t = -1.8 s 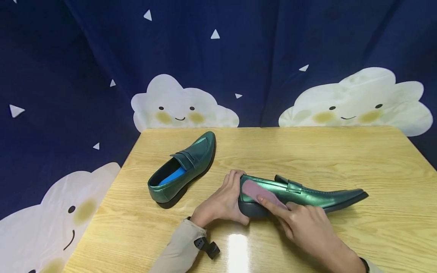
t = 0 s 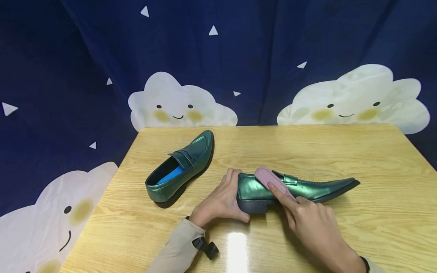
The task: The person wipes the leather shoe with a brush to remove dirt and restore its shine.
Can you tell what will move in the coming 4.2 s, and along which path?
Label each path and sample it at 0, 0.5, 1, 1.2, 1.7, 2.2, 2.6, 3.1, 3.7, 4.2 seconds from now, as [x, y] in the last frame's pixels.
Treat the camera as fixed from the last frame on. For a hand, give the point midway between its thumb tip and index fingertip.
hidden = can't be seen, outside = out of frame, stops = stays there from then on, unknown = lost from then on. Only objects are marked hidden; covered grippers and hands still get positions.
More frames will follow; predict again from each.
pink shoe brush: [274, 185] [258, 202] [263, 198] [270, 197] [260, 202] [272, 198] [274, 197] [257, 211] [265, 205] [264, 206]
right hand: [274, 197] [262, 211] [268, 207] [274, 208] [264, 212] [275, 212] [277, 211] [264, 221] [270, 219] [268, 220]

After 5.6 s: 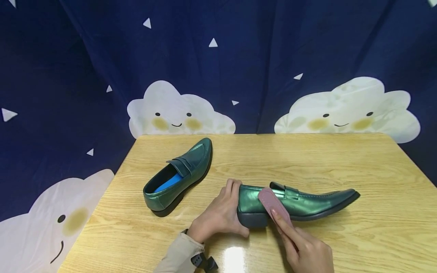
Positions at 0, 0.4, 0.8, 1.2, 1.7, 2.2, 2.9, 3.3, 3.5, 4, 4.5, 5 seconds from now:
pink shoe brush: [274, 207] [270, 211] [265, 215] [285, 205] [328, 198] [334, 198] [346, 196] [355, 196] [355, 196] [356, 196] [325, 200] [301, 205]
right hand: [277, 222] [274, 224] [270, 228] [287, 219] [327, 209] [334, 208] [348, 207] [355, 205] [356, 205] [357, 206] [324, 213] [303, 220]

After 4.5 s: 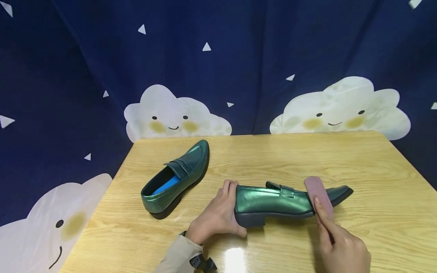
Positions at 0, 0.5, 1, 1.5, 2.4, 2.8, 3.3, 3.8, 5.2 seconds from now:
pink shoe brush: [319, 197] [296, 203] [289, 204] [305, 200] [329, 194] [334, 194] [335, 194] [328, 196] [306, 202]
right hand: [319, 210] [298, 217] [291, 219] [307, 212] [330, 205] [336, 206] [337, 206] [328, 208] [307, 216]

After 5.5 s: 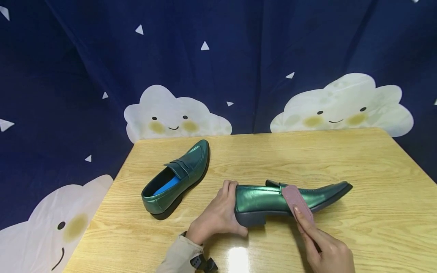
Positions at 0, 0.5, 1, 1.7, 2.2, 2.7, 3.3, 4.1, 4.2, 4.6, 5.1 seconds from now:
pink shoe brush: [298, 205] [276, 215] [307, 201] [336, 194] [349, 194] [337, 195] [326, 197] [303, 205] [293, 209] [268, 221] [315, 199]
right hand: [299, 220] [282, 228] [310, 212] [338, 206] [349, 205] [338, 207] [327, 209] [302, 219] [293, 224] [273, 235] [318, 212]

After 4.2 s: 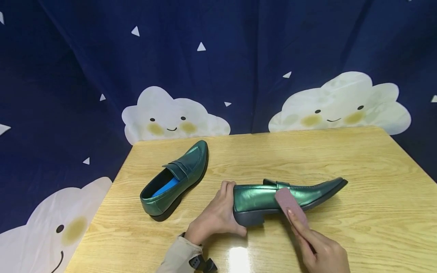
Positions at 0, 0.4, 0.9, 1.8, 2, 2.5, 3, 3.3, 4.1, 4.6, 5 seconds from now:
pink shoe brush: [291, 209] [266, 221] [313, 199] [346, 195] [340, 195] [322, 198] [302, 204] [264, 225] [300, 204] [337, 194] [348, 195]
right hand: [291, 224] [271, 235] [316, 212] [347, 206] [339, 206] [323, 211] [300, 219] [269, 237] [304, 216] [338, 205] [349, 204]

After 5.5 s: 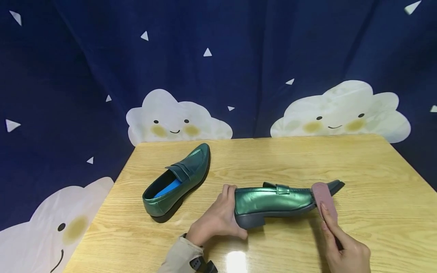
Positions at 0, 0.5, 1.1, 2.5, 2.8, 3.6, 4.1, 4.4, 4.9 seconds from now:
pink shoe brush: [324, 202] [266, 227] [255, 233] [252, 233] [261, 226] [308, 203] [336, 198] [351, 197] [329, 200]
right hand: [325, 214] [272, 239] [258, 247] [256, 247] [263, 237] [311, 214] [337, 208] [352, 207] [329, 210]

